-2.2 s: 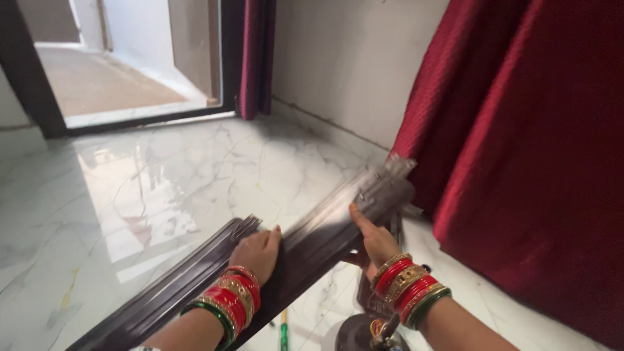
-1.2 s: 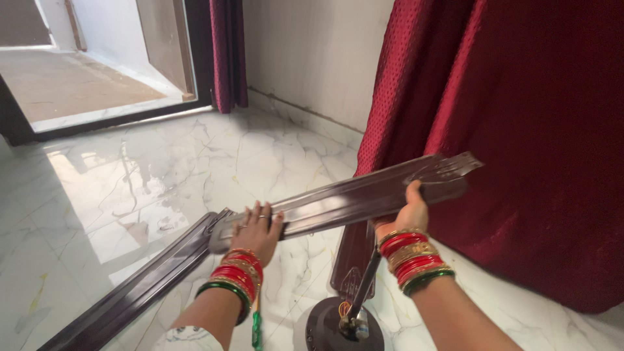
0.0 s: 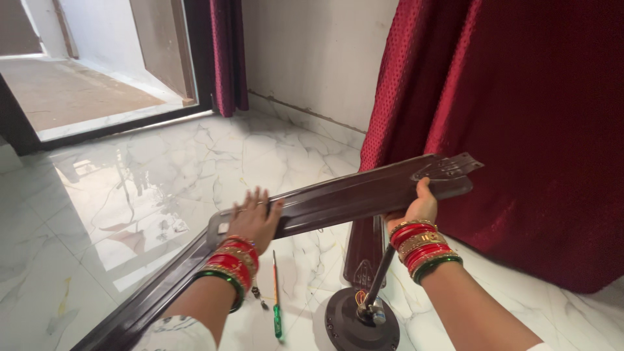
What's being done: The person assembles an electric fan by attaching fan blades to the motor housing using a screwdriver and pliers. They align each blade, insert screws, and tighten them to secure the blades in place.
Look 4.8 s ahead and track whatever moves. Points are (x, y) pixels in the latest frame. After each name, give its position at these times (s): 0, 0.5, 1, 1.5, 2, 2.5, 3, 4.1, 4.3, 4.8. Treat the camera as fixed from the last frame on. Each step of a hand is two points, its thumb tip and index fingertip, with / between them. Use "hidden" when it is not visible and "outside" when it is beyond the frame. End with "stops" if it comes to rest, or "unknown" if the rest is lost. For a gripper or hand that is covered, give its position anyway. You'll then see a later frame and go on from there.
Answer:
dark brown fan blade: (341, 200) (332, 214) (301, 240) (244, 249) (250, 263) (237, 268) (237, 228) (250, 256) (245, 264) (261, 303)
left hand: (281, 203)/(263, 188) (286, 221)/(262, 205) (347, 260)/(328, 196) (292, 269)/(290, 206) (288, 282)/(281, 218) (272, 282)/(263, 227) (251, 219)/(250, 221) (166, 208)/(182, 227) (164, 221)/(177, 242) (198, 220)/(219, 242)
right hand: (428, 177)/(411, 178) (412, 190)/(390, 189) (391, 203)/(366, 200) (325, 205)/(347, 182) (305, 228)/(316, 203) (309, 233)/(316, 212) (284, 226)/(299, 197) (266, 247)/(276, 252) (254, 251)/(269, 233) (217, 267)/(209, 241)

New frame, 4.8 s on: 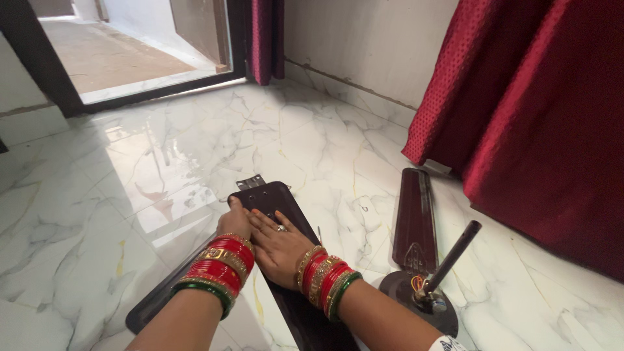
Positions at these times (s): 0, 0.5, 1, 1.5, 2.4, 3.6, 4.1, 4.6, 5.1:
dark brown fan blade: (297, 288) (314, 277) (301, 286) (324, 270) (348, 260) (327, 244) (261, 237) (254, 247) (263, 255)
left hand: (231, 196)/(252, 219) (271, 190)/(280, 219) (228, 189)/(240, 218) (252, 181)/(268, 203) (315, 218)/(316, 229) (317, 196)/(306, 209) (285, 213)/(274, 216) (265, 245)/(272, 238) (277, 270)/(285, 225)
right hand: (253, 249)/(244, 220) (293, 206)/(311, 176) (262, 271)/(260, 231) (311, 222)/(330, 185) (355, 230)/(376, 216) (326, 205)/(353, 182) (344, 198)/(345, 204) (340, 213)/(337, 219) (333, 230)/(333, 225)

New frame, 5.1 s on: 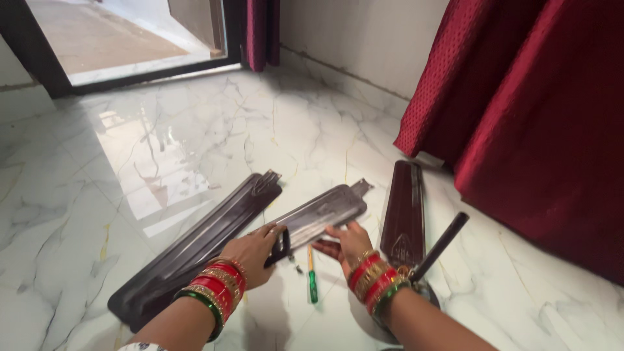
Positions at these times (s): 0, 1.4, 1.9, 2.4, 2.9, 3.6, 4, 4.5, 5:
dark brown fan blade: (258, 252) (273, 308) (272, 313) (222, 299) (212, 322) (208, 325) (219, 312) (239, 279) (209, 321)
left hand: (272, 267)/(281, 222) (283, 312)/(292, 307) (297, 287)/(296, 296) (297, 274)/(270, 279) (283, 282)/(253, 300) (281, 285)/(253, 302) (279, 274)/(263, 290) (291, 279)/(271, 269) (283, 291)/(251, 296)
right hand: (329, 228)/(329, 223) (366, 253)/(375, 248) (362, 251)/(384, 263) (366, 270)/(377, 282) (398, 320)/(400, 314) (377, 330)/(373, 295) (370, 288)/(352, 270) (345, 276)/(357, 275) (377, 308)/(376, 283)

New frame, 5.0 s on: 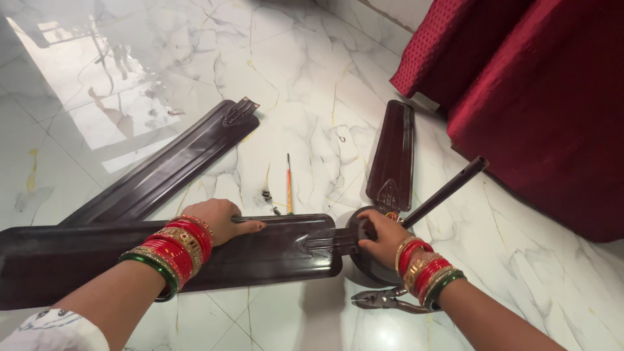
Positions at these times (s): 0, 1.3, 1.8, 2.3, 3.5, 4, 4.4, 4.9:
dark brown fan blade: (180, 258) (186, 261) (185, 261) (186, 273) (203, 280) (205, 283) (209, 276) (209, 276)
left hand: (265, 228)/(227, 232) (271, 232)/(238, 234) (266, 233)/(235, 232) (266, 238)/(235, 242) (268, 243)/(232, 254) (268, 246)/(238, 221) (246, 216)/(229, 209) (230, 218)/(221, 219)
right hand: (361, 243)/(361, 220) (359, 271)/(356, 242) (361, 275)/(368, 260) (361, 273)/(363, 247) (359, 263)/(357, 246) (357, 264)/(355, 244) (312, 227)/(315, 216) (263, 198)/(265, 194)

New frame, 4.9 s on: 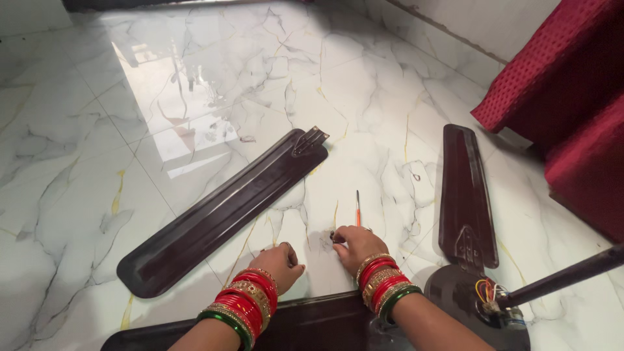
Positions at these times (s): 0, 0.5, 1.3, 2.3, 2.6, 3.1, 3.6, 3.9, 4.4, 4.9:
dark brown fan blade: (278, 333) (278, 333) outside outside (268, 350) (262, 350) (266, 346) outside (268, 344) (263, 339)
left hand: (301, 268)/(290, 266) (300, 267)/(289, 266) (369, 315)/(351, 277) outside/(380, 290) outside/(379, 292) outside/(384, 297) outside/(383, 294) outside/(387, 296) outside/(383, 293) outside/(384, 291)
right hand: (337, 247)/(339, 241) (335, 250)/(336, 239) (439, 296)/(425, 285) (488, 334)/(463, 321) (490, 329)/(463, 325) (482, 323)/(463, 319) (473, 321)/(462, 319) (477, 323)/(461, 319) (474, 323)/(461, 319) (471, 322)/(460, 320)

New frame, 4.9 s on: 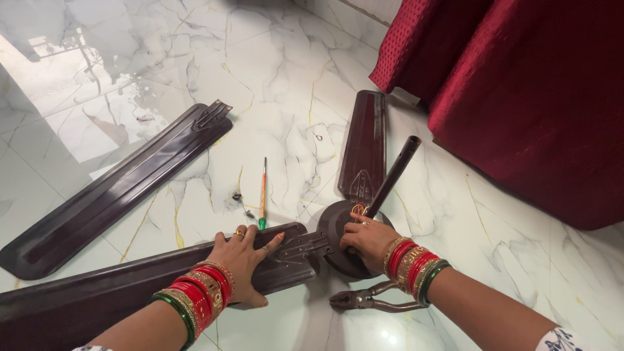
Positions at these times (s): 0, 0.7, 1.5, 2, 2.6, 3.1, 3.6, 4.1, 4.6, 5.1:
right hand: (353, 249)/(345, 249) (353, 250)/(346, 250) (326, 230)/(320, 226) (328, 232)/(324, 230) (326, 233)/(324, 231) (325, 235)/(325, 234) (323, 234)/(328, 233) (327, 240)/(324, 226) (326, 236)/(329, 232) (326, 236)/(331, 233)

